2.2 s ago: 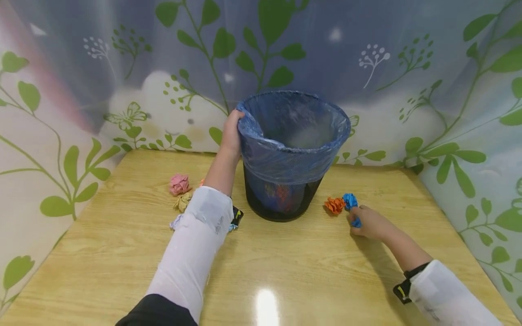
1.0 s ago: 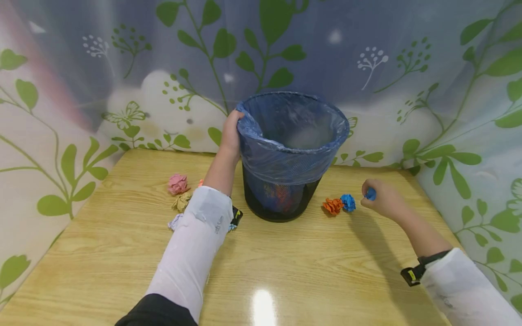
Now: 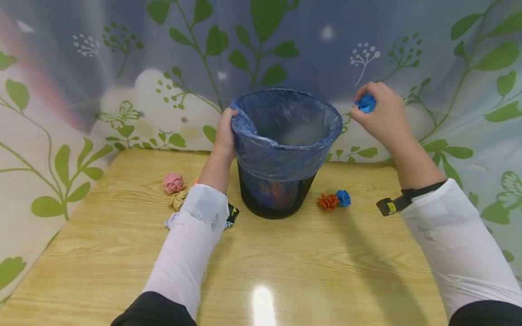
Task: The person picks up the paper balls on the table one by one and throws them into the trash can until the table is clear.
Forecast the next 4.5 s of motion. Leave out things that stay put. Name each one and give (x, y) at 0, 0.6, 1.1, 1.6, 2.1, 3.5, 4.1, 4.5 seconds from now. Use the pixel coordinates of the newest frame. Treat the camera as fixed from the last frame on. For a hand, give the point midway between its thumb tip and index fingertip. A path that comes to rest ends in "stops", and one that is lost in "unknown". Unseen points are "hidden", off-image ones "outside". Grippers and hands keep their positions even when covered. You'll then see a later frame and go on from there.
blue crumpled paper ball: (366, 103) (330, 92) (300, 100) (293, 103) hidden hidden hidden hidden
right hand: (350, 108) (317, 95) (288, 104) (281, 104) (282, 90) (330, 94) (354, 119) (350, 145)

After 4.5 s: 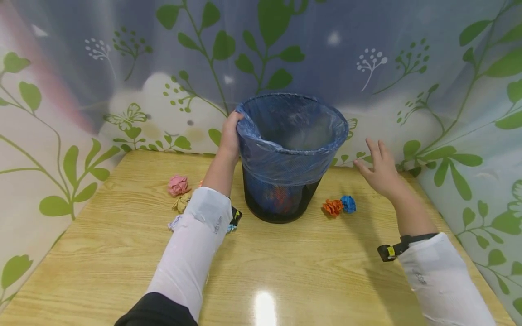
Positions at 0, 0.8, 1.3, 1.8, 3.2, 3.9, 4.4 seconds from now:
right hand: (356, 149) (341, 183) (337, 194) (335, 205) (337, 213) (340, 214) (344, 211)

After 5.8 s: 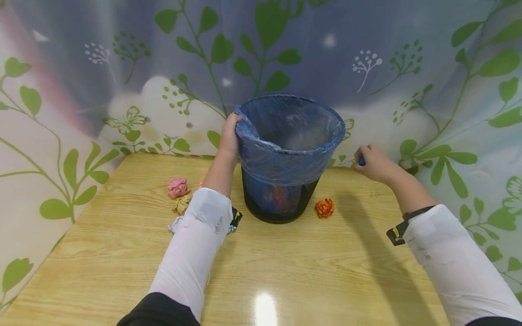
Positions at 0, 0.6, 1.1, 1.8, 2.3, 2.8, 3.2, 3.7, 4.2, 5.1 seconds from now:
blue crumpled paper ball: (361, 160) (365, 130) (361, 100) (317, 102) (305, 123) hidden hidden hidden hidden hidden
right hand: (351, 165) (355, 136) (350, 107) (308, 108) (291, 109) unknown

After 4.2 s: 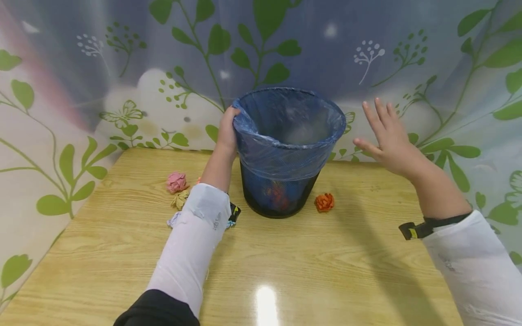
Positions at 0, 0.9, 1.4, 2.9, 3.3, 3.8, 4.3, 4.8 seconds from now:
right hand: (354, 124) (333, 173) (322, 190) (312, 205) (313, 207) (318, 210) (323, 213) (327, 206)

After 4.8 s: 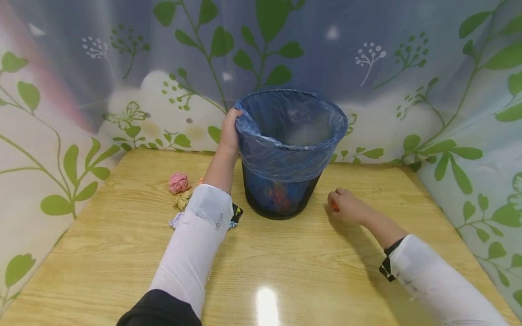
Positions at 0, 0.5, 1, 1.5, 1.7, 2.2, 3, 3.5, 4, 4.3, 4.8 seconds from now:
orange crumpled paper ball: (334, 205) (342, 189) (348, 170) (354, 150) (356, 142) (370, 115) (347, 97) (322, 107) (307, 118) hidden hidden
right hand: (328, 207) (336, 192) (342, 174) (346, 156) (348, 149) (356, 121) (335, 101) (310, 113) (295, 126) (288, 116) (302, 97)

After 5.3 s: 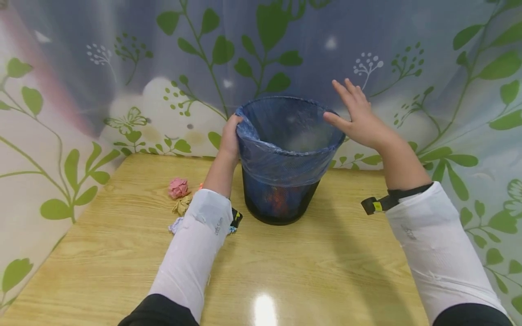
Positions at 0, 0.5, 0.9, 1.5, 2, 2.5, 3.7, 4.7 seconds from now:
left hand: (247, 119) (247, 120) (247, 122) (245, 122) (248, 121) (238, 109) (231, 181) (236, 223)
right hand: (325, 101) (351, 104) (359, 118) (335, 122) (332, 124) (338, 125) stops

